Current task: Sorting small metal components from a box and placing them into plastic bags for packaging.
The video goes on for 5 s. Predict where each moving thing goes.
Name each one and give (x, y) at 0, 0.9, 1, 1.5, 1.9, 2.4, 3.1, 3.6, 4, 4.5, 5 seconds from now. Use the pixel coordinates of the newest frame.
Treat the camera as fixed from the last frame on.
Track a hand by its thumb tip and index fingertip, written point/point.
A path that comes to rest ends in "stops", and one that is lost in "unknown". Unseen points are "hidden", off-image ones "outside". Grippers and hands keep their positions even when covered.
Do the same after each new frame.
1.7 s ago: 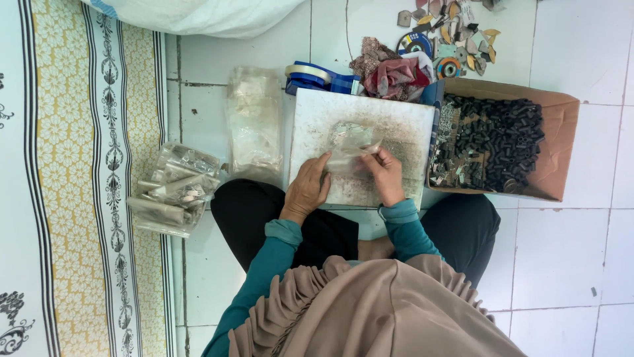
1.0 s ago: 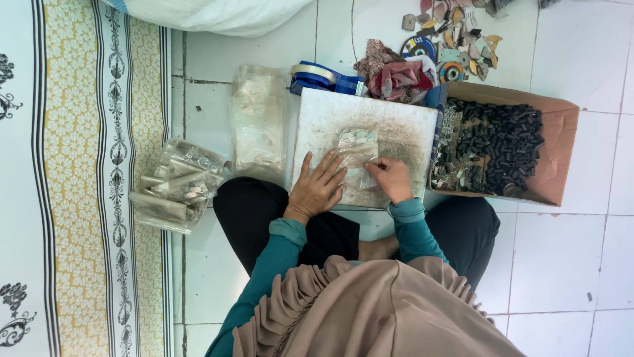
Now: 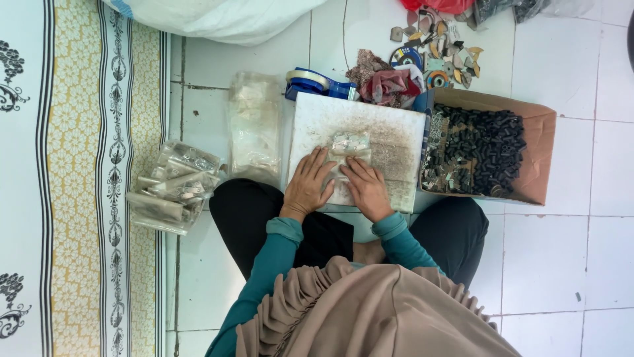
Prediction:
left hand: (334, 177)/(335, 160) (337, 188)/(348, 165) (338, 192)/(351, 171) (338, 193)/(346, 172) (337, 191)/(346, 172) (345, 181)/(340, 173) (338, 175)/(349, 165) (344, 180)/(343, 159) (342, 173)/(345, 163) (346, 169)/(344, 165) (341, 164)/(342, 148)
right hand: (348, 181)/(340, 164) (349, 192)/(346, 174) (350, 192)/(345, 174) (351, 196)/(344, 176) (353, 197)/(348, 178) (364, 178)/(364, 175) (363, 173)/(363, 163) (371, 172)/(369, 157) (369, 171)/(369, 157) (361, 173)/(363, 167) (359, 154)/(366, 157)

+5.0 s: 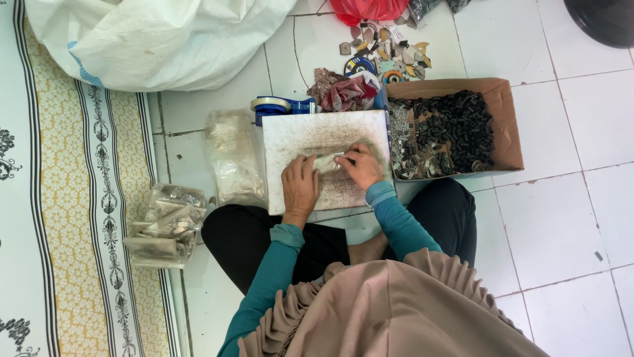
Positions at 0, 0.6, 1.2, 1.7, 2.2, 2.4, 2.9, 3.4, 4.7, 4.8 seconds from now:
left hand: (319, 169)/(316, 154) (332, 184)/(335, 162) (333, 185)/(333, 162) (334, 185)/(329, 160) (333, 188)/(329, 160) (333, 188)/(328, 161) (333, 188)/(328, 161) (334, 187)/(328, 161) (333, 183)/(328, 156) (334, 182)/(328, 156)
right hand: (336, 158)/(345, 160) (342, 154)/(351, 141) (335, 162)/(346, 139) (335, 164)/(337, 146) (334, 165)/(337, 147) (334, 166)/(336, 147) (333, 167)/(335, 148) (334, 167)/(336, 147) (309, 110)/(310, 110) (309, 110)/(311, 110)

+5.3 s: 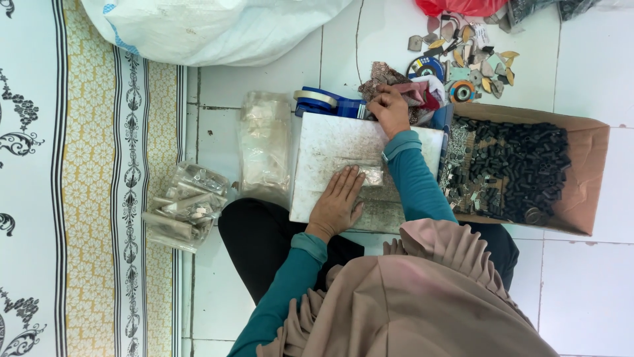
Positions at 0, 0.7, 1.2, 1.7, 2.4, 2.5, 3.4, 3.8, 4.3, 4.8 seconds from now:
clear plastic bag of small metal parts: (361, 176) (362, 176) (364, 176) (365, 175) (364, 173) (363, 173) (366, 181) (350, 192) (313, 208) (276, 215)
strip of clear adhesive tape: (364, 105) (367, 106) (377, 143) (365, 170) hidden hidden hidden hidden hidden hidden
left hand: (363, 200)/(365, 172) (364, 200)/(366, 173) (365, 201)/(366, 174) (366, 202)/(366, 175) (365, 202)/(365, 175) (366, 202)/(364, 175) (356, 193)/(360, 175) (333, 202)/(338, 193) (313, 222)/(307, 201) (274, 226)/(265, 210)
right hand: (371, 102)/(371, 107) (374, 102)/(375, 102) (381, 141)/(379, 134) (373, 174)/(371, 167) (368, 164)/(386, 150) (368, 162)/(387, 147) (375, 173)/(378, 176) (371, 180)/(370, 171) (323, 197)/(324, 184) (281, 192)/(274, 188)

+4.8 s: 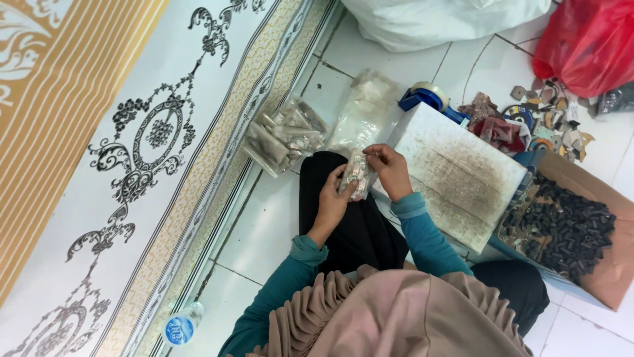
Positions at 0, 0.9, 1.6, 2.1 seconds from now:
clear plastic bag of small metal parts: (357, 175) (281, 123) (285, 116) (293, 122)
left hand: (356, 181)/(347, 166) (275, 155)/(257, 134) (276, 157)/(262, 136) (295, 170)/(280, 149)
right hand: (369, 157)/(364, 151) (289, 128)/(272, 104) (293, 119)/(278, 98) (310, 141)/(302, 123)

